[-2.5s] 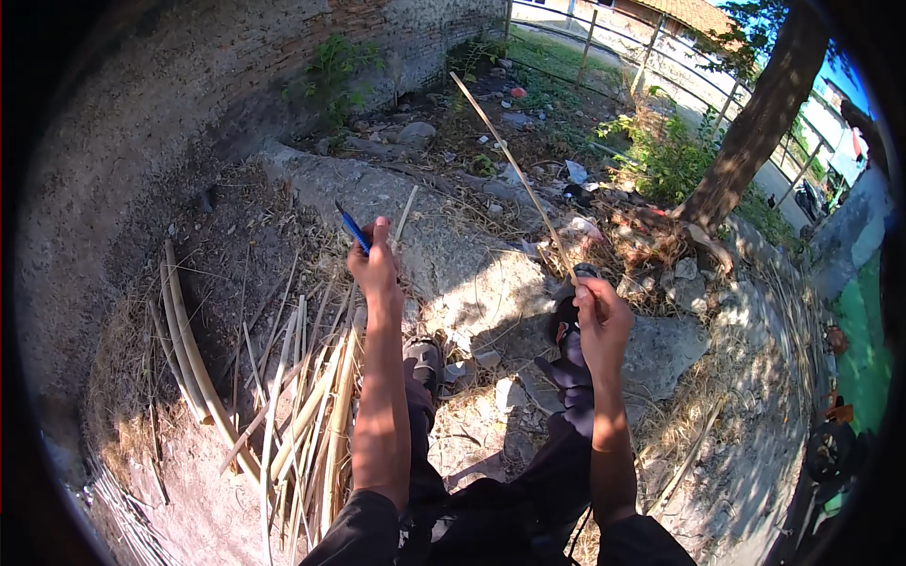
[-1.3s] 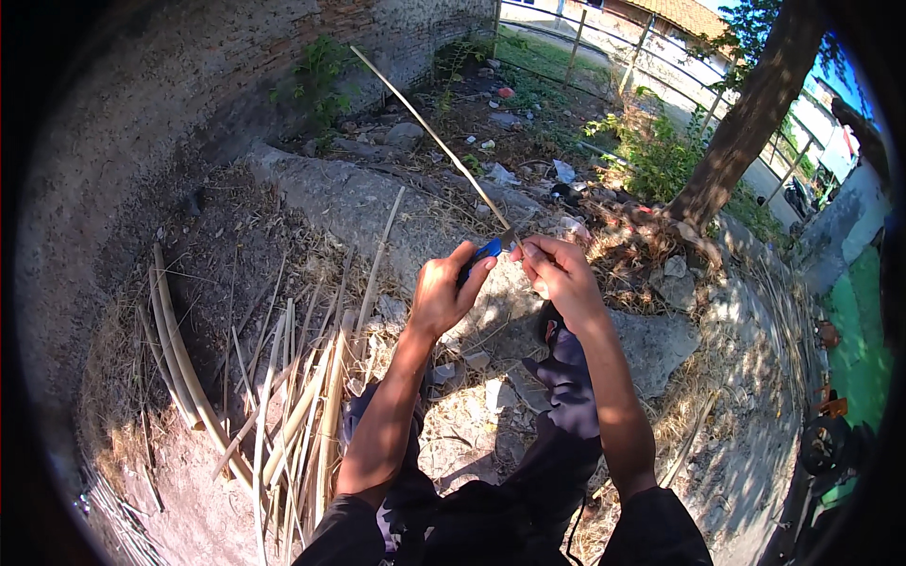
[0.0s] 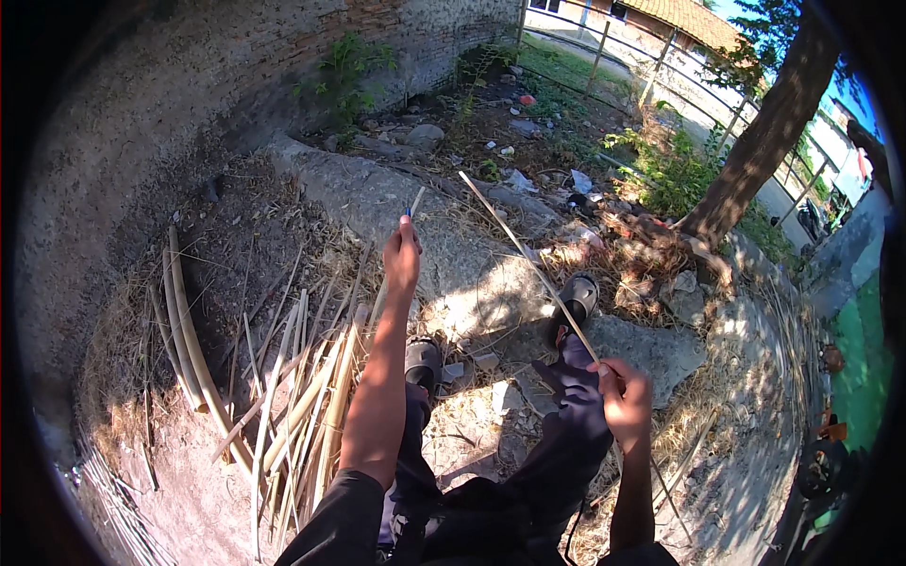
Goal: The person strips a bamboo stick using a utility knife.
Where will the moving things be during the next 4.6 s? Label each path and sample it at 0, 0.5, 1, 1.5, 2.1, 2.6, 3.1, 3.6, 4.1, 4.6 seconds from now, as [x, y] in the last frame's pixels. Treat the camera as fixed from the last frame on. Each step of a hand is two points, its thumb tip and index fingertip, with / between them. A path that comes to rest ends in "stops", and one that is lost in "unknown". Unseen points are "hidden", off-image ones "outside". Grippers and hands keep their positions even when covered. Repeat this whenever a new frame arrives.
blue utility knife: [409, 229] [494, 262] [492, 255] [378, 225] [433, 234] [470, 246] [485, 254] [499, 263] [478, 235] [401, 219]
thin bamboo stick: [578, 331] [532, 249] [528, 245] [552, 321] [498, 269] [521, 250] [518, 235] [533, 245] [523, 268] [526, 361]
left hand: [390, 219]/[400, 247] [505, 266]/[493, 263] [497, 255]/[482, 256] [378, 219]/[383, 247] [462, 231]/[468, 238] [484, 254]/[464, 260] [496, 257]/[478, 264] [508, 270]/[490, 265] [497, 245]/[478, 254] [410, 212]/[402, 227]
right hand: [600, 367]/[589, 369] [552, 275]/[539, 275] [543, 267]/[535, 273] [576, 350]/[570, 348] [528, 296]/[527, 284] [535, 277]/[523, 274] [530, 253]/[518, 260] [549, 271]/[540, 275] [546, 293]/[536, 294] [554, 393]/[547, 392]

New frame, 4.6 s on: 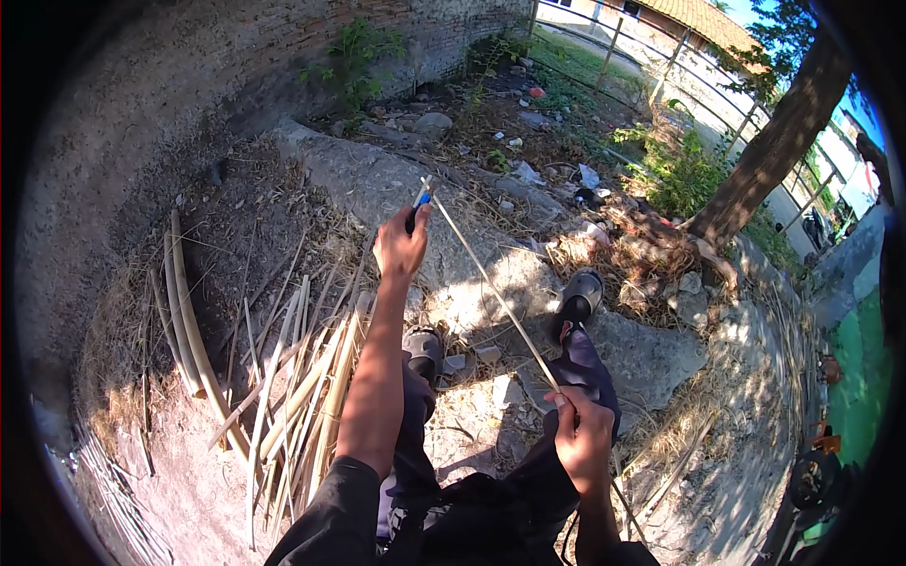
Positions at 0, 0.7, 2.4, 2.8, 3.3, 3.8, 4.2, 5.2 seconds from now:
blue utility knife: [418, 208] [481, 224] [534, 276] [542, 278] [542, 274] [503, 230] [450, 209] [532, 268]
thin bamboo stick: [538, 358] [580, 303] [566, 293] [564, 264] [564, 258] [558, 300] [551, 372] [572, 288]
left hand: [427, 202]/[418, 217] [481, 229]/[469, 242] [536, 280]/[522, 282] [543, 286]/[529, 284] [547, 284]/[528, 280] [512, 233]/[494, 242] [456, 210]/[444, 225] [528, 271]/[516, 277]
right hand: [564, 392]/[557, 391] [609, 338]/[598, 329] [587, 321]/[575, 326] [573, 284]/[561, 296] [580, 285]/[571, 293] [577, 331]/[569, 336] [573, 409]/[566, 416] [587, 319]/[578, 319]

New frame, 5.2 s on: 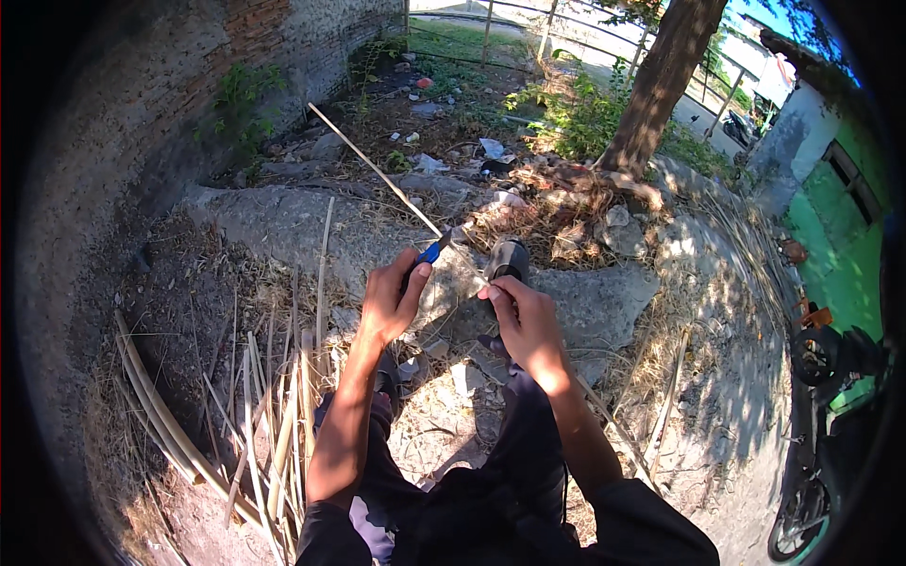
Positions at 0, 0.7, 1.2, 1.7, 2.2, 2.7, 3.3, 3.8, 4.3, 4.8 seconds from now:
blue utility knife: [426, 258] [427, 259] [390, 225] [329, 267] [362, 243] [357, 247] [363, 245] [366, 241] [375, 235] [392, 255]
thin bamboo stick: [470, 265] [453, 252] [477, 303] [541, 329] [460, 218] [452, 135] [526, 118] [498, 166] [445, 162] [409, 234]
left hand: [421, 263]/[414, 271] [432, 262]/[418, 264] [394, 236]/[386, 247] [330, 260]/[330, 274] [368, 236]/[374, 249] [358, 232]/[368, 245] [366, 232]/[376, 244] [368, 230]/[378, 239] [376, 236]/[382, 250] [402, 259]/[390, 262]
right hand: [495, 290]/[488, 292] [470, 270]/[464, 278] [508, 346]/[501, 347] [589, 380]/[579, 375] [497, 230]/[493, 223] [454, 143]/[448, 138] [522, 100]/[496, 101] [473, 113]/[478, 100] [447, 160]/[431, 154] [419, 248]/[411, 246]

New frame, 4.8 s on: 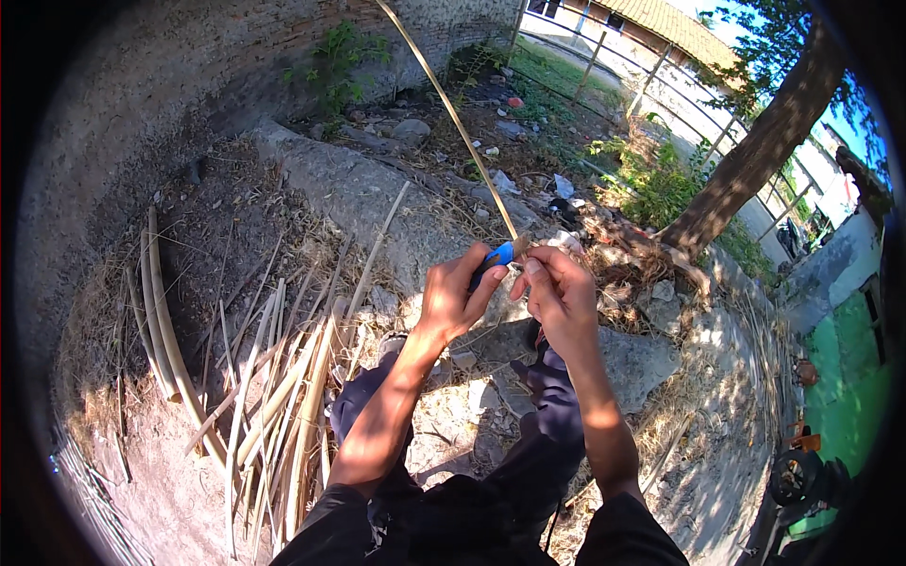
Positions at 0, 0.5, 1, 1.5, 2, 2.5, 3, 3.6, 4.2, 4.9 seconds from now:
blue utility knife: [493, 260] [477, 250] [480, 248] [489, 256] [494, 256] [498, 258] [480, 228] [408, 199] [437, 225] [499, 257]
thin bamboo stick: [520, 248] [515, 244] [513, 245] [525, 242] [520, 240] [525, 244] [521, 262] [499, 357] [512, 317] [532, 261]
left hand: [502, 267]/[487, 266] [486, 255]/[473, 261] [477, 253]/[475, 260] [490, 264]/[484, 264] [495, 264]/[483, 267] [504, 268]/[484, 267] [493, 242]/[476, 247] [416, 200]/[406, 217] [479, 234]/[451, 246] [501, 267]/[487, 270]
right hand: [527, 264]/[517, 259] [528, 247]/[519, 254] [526, 258]/[516, 255] [534, 252]/[517, 245] [528, 249]/[524, 250] [534, 255]/[533, 259] [547, 304]/[546, 305] [551, 471]/[554, 470] [549, 395]/[544, 385] [538, 275]/[531, 260]

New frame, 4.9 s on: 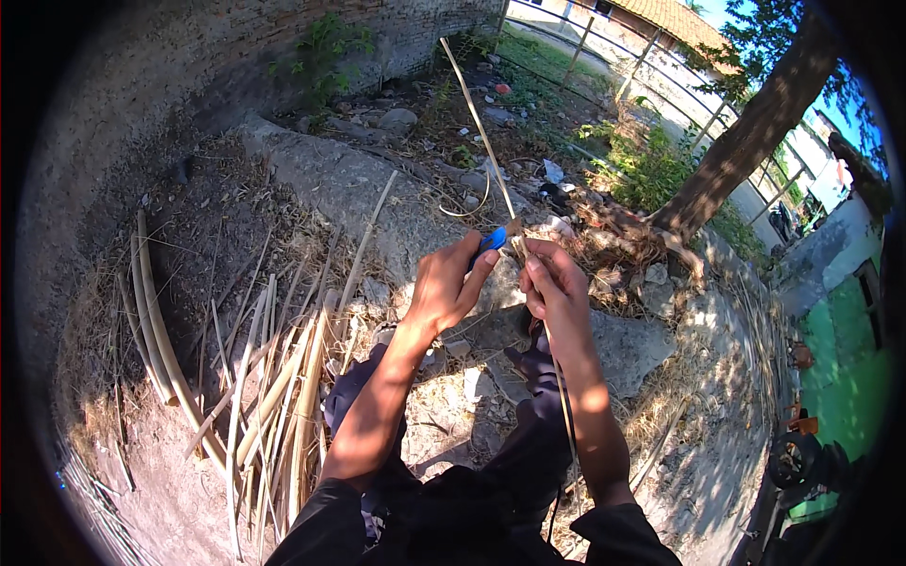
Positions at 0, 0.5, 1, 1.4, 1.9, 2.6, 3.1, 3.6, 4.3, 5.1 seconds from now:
blue utility knife: [490, 243] [490, 245] [496, 255] [488, 237] [381, 186] [490, 247] [419, 183] [410, 195] [494, 251] [503, 254]
thin bamboo stick: [524, 246] [523, 239] [531, 256] [523, 265] [522, 321] [528, 260] [493, 320] [533, 311] [527, 246] [536, 256]
left hand: [492, 253]/[477, 257] [496, 254]/[479, 256] [506, 265]/[487, 255] [498, 245]/[475, 249] [386, 188]/[389, 205] [495, 258]/[478, 254] [426, 192]/[414, 211] [406, 200]/[409, 223] [499, 260]/[481, 258] [507, 262]/[490, 256]
right hand: [530, 260]/[523, 245] [533, 260]/[525, 247] [541, 279]/[534, 262] [536, 301]/[530, 286] [542, 383]/[536, 371] [538, 286]/[529, 270] [514, 367]/[505, 352] [547, 357]/[547, 342] [533, 270]/[536, 256] [543, 279]/[543, 267]

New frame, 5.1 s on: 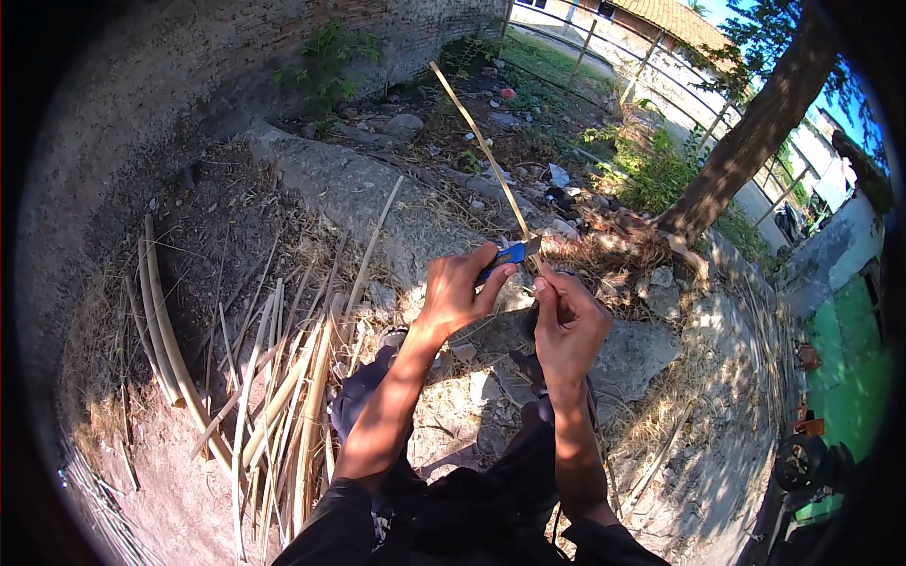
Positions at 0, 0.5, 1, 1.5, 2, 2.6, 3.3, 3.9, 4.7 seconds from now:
blue utility knife: [505, 258] [465, 213] [419, 189] [460, 223] [512, 269] [508, 258] [425, 203] [478, 234] [491, 249]
thin bamboo stick: [537, 259] [529, 311] [522, 373] [563, 311] [550, 279] [546, 281] [558, 328] [535, 284] [530, 272]
left hand: [509, 265]/[493, 259] [471, 218]/[452, 236] [423, 192]/[417, 212] [461, 223]/[463, 250] [514, 276]/[502, 270] [514, 264]/[497, 259] [418, 205]/[415, 229] [479, 240]/[469, 252] [493, 256]/[481, 261]
right hand: [544, 281]/[544, 269] [542, 352]/[545, 339] [555, 421]/[557, 412] [576, 356]/[576, 347] [559, 301]/[560, 289] [557, 311]/[557, 300] [572, 376]/[576, 366] [543, 320]/[548, 301] [538, 300]/[539, 282]

